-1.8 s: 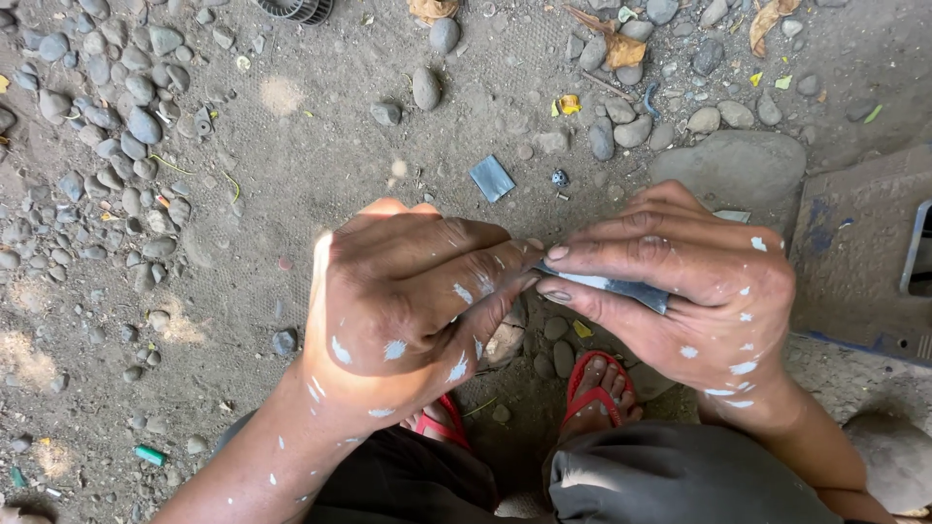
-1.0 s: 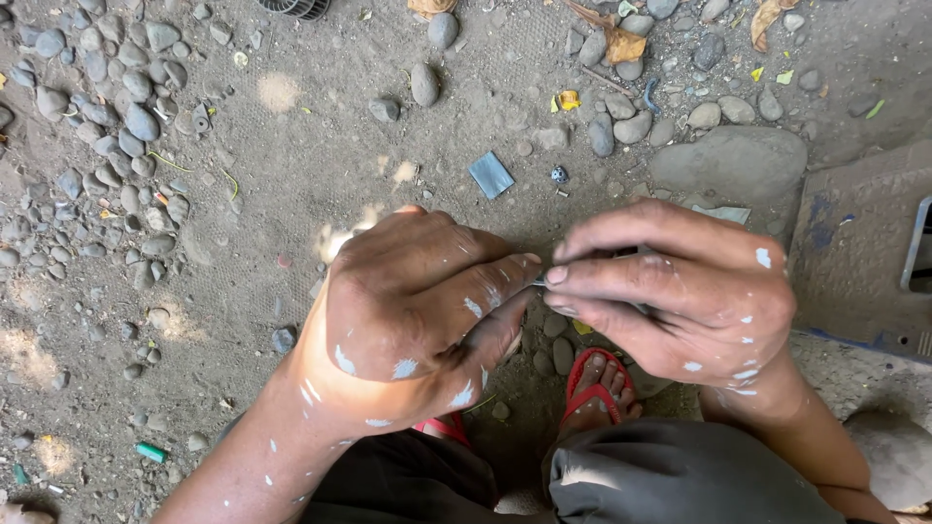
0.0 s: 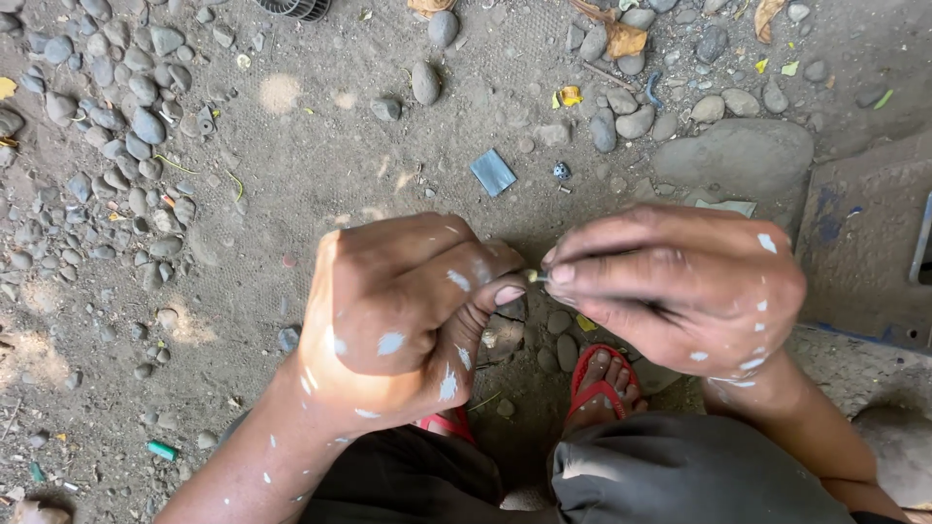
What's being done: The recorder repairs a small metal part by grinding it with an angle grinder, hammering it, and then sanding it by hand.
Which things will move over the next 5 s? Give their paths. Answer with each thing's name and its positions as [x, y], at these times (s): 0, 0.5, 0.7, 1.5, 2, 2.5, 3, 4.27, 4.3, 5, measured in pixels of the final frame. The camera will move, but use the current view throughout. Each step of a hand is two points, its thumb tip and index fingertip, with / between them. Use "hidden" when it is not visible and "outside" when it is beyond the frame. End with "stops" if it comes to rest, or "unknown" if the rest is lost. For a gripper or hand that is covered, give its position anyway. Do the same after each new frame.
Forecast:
small metal rod with brass tip: [529, 275] [521, 263] [521, 265] [516, 260] [523, 261] [510, 267] [511, 269] [516, 243] [518, 241] [519, 227]
worn gray sandpaper piece: [545, 275] [611, 277] [606, 281] [592, 273] [604, 280] [588, 277] [533, 275] [606, 257] [610, 247] [610, 234]
left hand: [499, 290]/[507, 268] [494, 287]/[507, 260] [510, 286]/[513, 254] [511, 285]/[504, 258] [516, 288]/[514, 259] [487, 285]/[504, 257] [492, 292]/[507, 266] [504, 264]/[504, 249] [500, 259]/[506, 249] [506, 240]/[506, 228]
right hand: [559, 273]/[566, 254] [559, 274]/[562, 250] [550, 274]/[556, 252] [533, 270]/[546, 245] [542, 268]/[555, 249] [531, 280]/[544, 257] [528, 276]/[546, 268] [544, 262]/[551, 255] [547, 258]/[553, 248] [545, 243]/[551, 233]

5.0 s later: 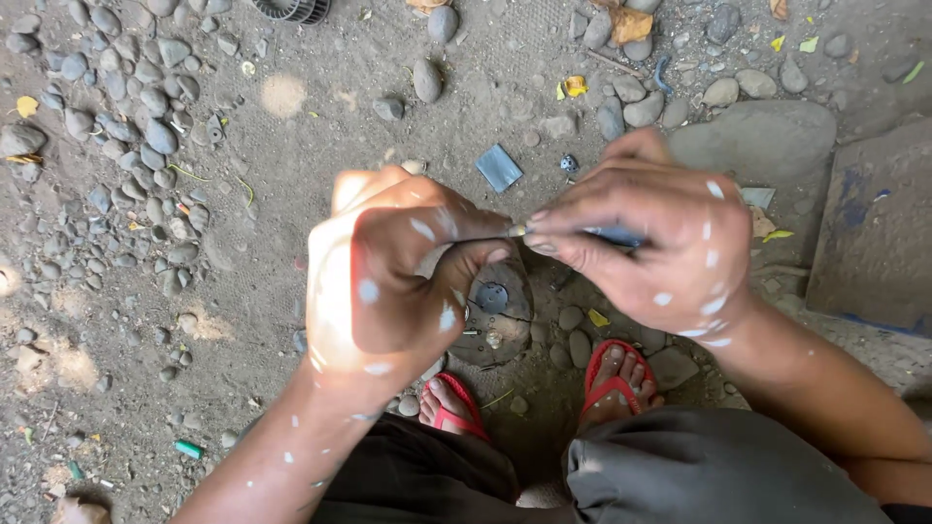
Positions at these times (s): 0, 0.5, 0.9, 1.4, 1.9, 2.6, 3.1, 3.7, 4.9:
small metal rod with brass tip: [511, 231] [500, 244] [509, 223] [492, 232] [490, 196] [493, 186] [523, 213] [523, 220] [524, 226]
worn gray sandpaper piece: [609, 234] [626, 186] [564, 260] [517, 230] [586, 195] [610, 195] [572, 182] [596, 179] [529, 185]
left hand: [499, 245]/[498, 233] [491, 230]/[478, 264] [491, 247]/[496, 221] [498, 240]/[488, 265] [493, 196]/[485, 183] [496, 202]/[516, 167] [532, 238]/[524, 216] [530, 248]/[520, 236] [543, 248]/[513, 226]
right hand: [542, 245]/[548, 234] [535, 251]/[537, 261] [546, 223]/[545, 206] [527, 252]/[527, 249] [589, 165]/[575, 154] [563, 205]/[566, 152] [588, 198]/[603, 174] [591, 214]/[599, 190] [587, 233]/[594, 207]

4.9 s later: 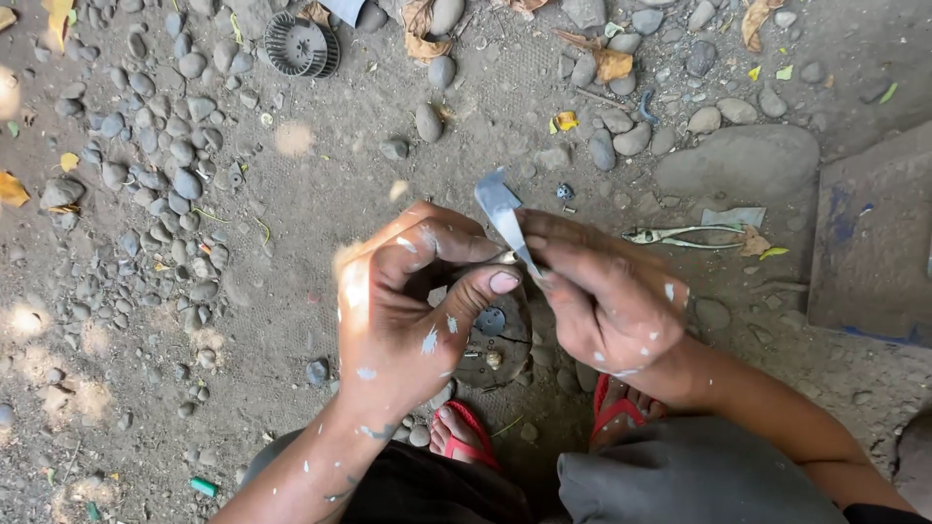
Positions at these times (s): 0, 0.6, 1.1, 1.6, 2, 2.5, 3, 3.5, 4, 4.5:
small metal rod with brass tip: [502, 258] [510, 259] [501, 249] [501, 250] [487, 238] [489, 236] [481, 236] [472, 227] [488, 238] [481, 233]
worn gray sandpaper piece: [507, 221] [494, 174] [531, 184] [489, 182] [532, 183] [508, 168] [495, 176] [508, 197] [506, 187] [500, 161]
left hand: [521, 277]/[492, 259] [523, 279]/[500, 264] [515, 267]/[494, 252] [518, 267]/[486, 247] [507, 255]/[474, 240] [499, 258]/[477, 241] [489, 252]/[475, 234] [479, 249]/[458, 241] [495, 257]/[477, 240] [490, 253]/[470, 235]
right hand: [563, 262]/[565, 238] [549, 244]/[539, 211] [572, 224]/[561, 197] [563, 231]/[548, 196] [557, 232]/[546, 191] [563, 226]/[537, 192] [563, 236]/[544, 198] [552, 230]/[536, 184] [549, 237]/[532, 197] [548, 230]/[530, 190]

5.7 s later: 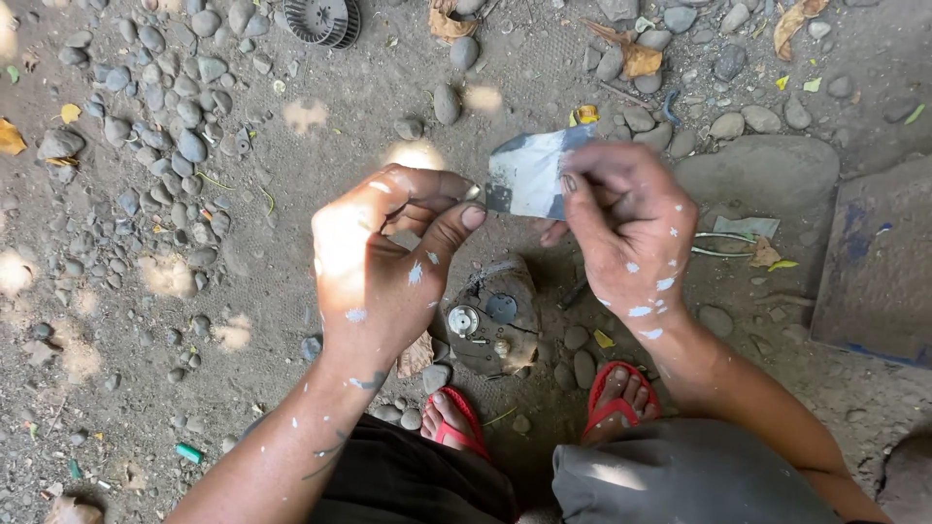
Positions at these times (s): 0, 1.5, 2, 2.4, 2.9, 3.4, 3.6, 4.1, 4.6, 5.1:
small metal rod with brass tip: [470, 194] [526, 214] [520, 205] [515, 198] [524, 207] [505, 211] [506, 211] [496, 202] [486, 200] [480, 195]
worn gray sandpaper piece: [536, 173] [583, 206] [561, 216] [558, 211] [532, 201] [529, 221] [569, 209] [556, 180] [528, 179] [498, 191]
left hand: [484, 213]/[463, 198] [534, 237]/[524, 211] [523, 231]/[503, 207] [515, 221]/[498, 201] [520, 232]/[501, 215] [510, 228]/[493, 213] [508, 229]/[490, 211] [501, 221]/[475, 210] [490, 219]/[469, 199] [490, 214]/[462, 196]
right hand: [575, 186]/[599, 136] [564, 206]/[585, 177] [560, 218]/[560, 182] [560, 228]/[555, 184] [574, 203]/[563, 159] [571, 201]/[548, 149] [554, 216]/[531, 167] [555, 211]/[543, 154] [557, 209]/[540, 145] [549, 212]/[540, 144]

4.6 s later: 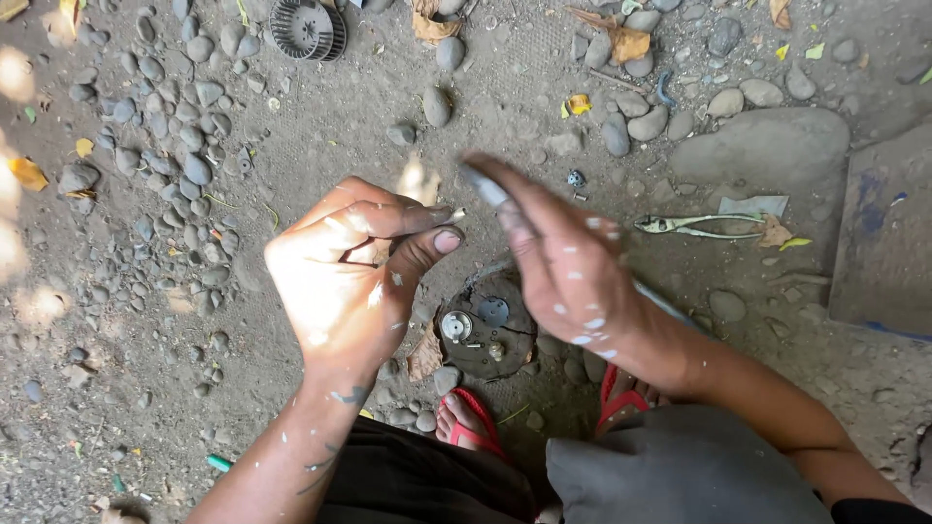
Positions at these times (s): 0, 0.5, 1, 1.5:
worn gray sandpaper piece: [492, 194] [464, 208] [477, 220] [469, 238]

